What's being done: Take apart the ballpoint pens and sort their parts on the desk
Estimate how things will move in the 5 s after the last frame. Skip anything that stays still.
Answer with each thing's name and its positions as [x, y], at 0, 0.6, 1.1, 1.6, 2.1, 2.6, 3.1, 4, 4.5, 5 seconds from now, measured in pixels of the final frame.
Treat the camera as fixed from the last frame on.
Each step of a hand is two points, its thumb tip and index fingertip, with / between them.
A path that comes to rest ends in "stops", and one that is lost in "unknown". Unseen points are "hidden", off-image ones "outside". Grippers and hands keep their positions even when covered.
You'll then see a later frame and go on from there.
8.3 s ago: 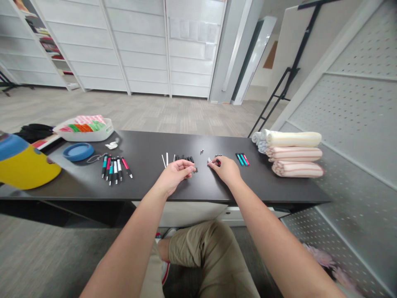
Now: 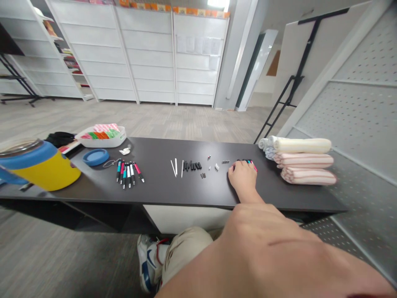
pink ballpoint pen with black grip: [138, 171] [138, 171] [137, 170] [155, 166] stops
left hand: outside/[356, 296] [155, 183]/[151, 184] [147, 177]/[145, 177] [151, 175]/[148, 176] [152, 173]/[149, 172] [154, 174]/[151, 174] [154, 173]/[151, 173] stops
right hand: [234, 167]/[235, 168] [231, 167]/[231, 166] [230, 168]/[229, 168] [230, 169]/[229, 168] [230, 170]/[228, 169] stops

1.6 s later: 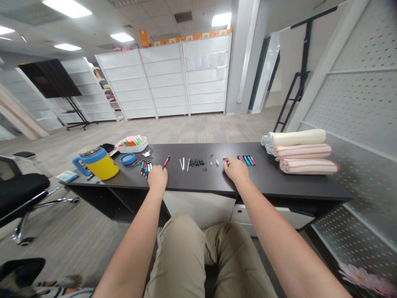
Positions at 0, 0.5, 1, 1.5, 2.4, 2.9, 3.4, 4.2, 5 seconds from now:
pink ballpoint pen with black grip: [166, 162] [168, 161] [169, 164] [168, 163] [168, 164] [169, 163] [167, 163] [206, 164] [206, 169]
left hand: [164, 169]/[162, 170] [164, 167]/[163, 167] [166, 168]/[164, 168] [166, 167]/[164, 167] [165, 166]/[164, 167] [166, 166]/[164, 167] [165, 165]/[163, 166] [202, 168]/[202, 168] [209, 174]/[205, 175]
right hand: [227, 163]/[227, 163] [226, 163]/[226, 163] [226, 164]/[226, 164] [226, 165]/[225, 164] [226, 164]/[225, 165] [226, 164]/[225, 165] [226, 165]/[225, 166] [210, 165]/[214, 176] [208, 166]/[214, 175]

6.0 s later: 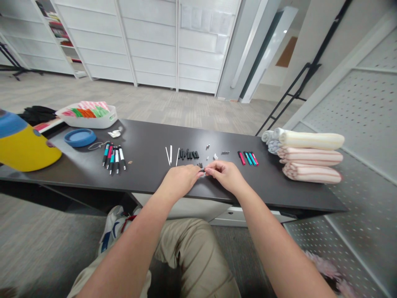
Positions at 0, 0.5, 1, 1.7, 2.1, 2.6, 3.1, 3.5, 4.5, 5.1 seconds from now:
right hand: [206, 170]/[205, 173] [205, 172]/[205, 169] [206, 171]/[204, 170] [232, 162]/[229, 162] [233, 160]/[230, 159] [234, 154]/[231, 148] [218, 161]/[216, 161] [208, 172]/[209, 178] [207, 173]/[205, 178] [210, 170]/[209, 176]

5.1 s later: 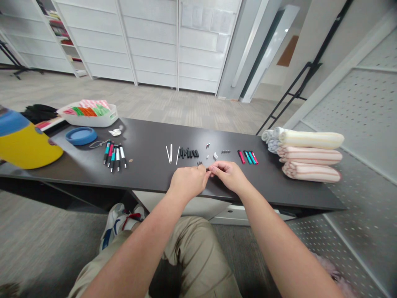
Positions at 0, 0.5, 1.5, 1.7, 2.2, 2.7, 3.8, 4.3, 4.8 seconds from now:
pink ballpoint pen with black grip: [207, 170] [207, 169] hidden hidden hidden hidden [207, 178] [179, 167] [191, 173]
left hand: [208, 173]/[200, 174] [209, 172]/[199, 175] [215, 182]/[205, 174] [215, 181]/[204, 174] [218, 186]/[206, 170] [221, 184]/[204, 176] [219, 183]/[199, 178] [187, 169]/[173, 174] [196, 174]/[182, 177]
right hand: [209, 168]/[209, 174] [210, 167]/[209, 171] [206, 175]/[209, 177] [207, 175]/[209, 176] [205, 178]/[206, 177] [206, 177]/[207, 180] [206, 176]/[207, 176] [211, 169]/[213, 170] [214, 164]/[209, 159]

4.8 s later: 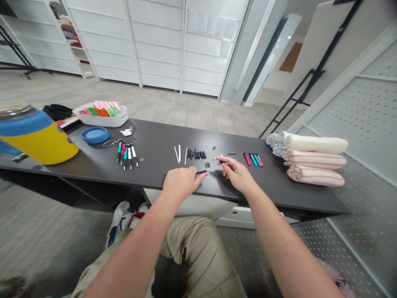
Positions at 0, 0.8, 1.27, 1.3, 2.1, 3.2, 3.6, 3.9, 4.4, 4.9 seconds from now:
pink ballpoint pen with black grip: [200, 172] [200, 171] [200, 172] [200, 172] [201, 171] [201, 172] [204, 174] [208, 177] stops
left hand: [206, 174]/[191, 177] [205, 174]/[192, 176] [205, 174]/[192, 176] [205, 174]/[192, 176] [203, 173]/[192, 176] [202, 174]/[193, 175] [207, 178]/[197, 177] [211, 182]/[202, 176] [207, 178]/[204, 176] [209, 177]/[203, 178]
right hand: [222, 165]/[217, 160] [218, 168]/[219, 167] [215, 170]/[216, 166] [214, 171]/[216, 166] [207, 157]/[203, 149] [206, 158]/[203, 151] [212, 171]/[213, 175] [212, 175]/[216, 184] stops

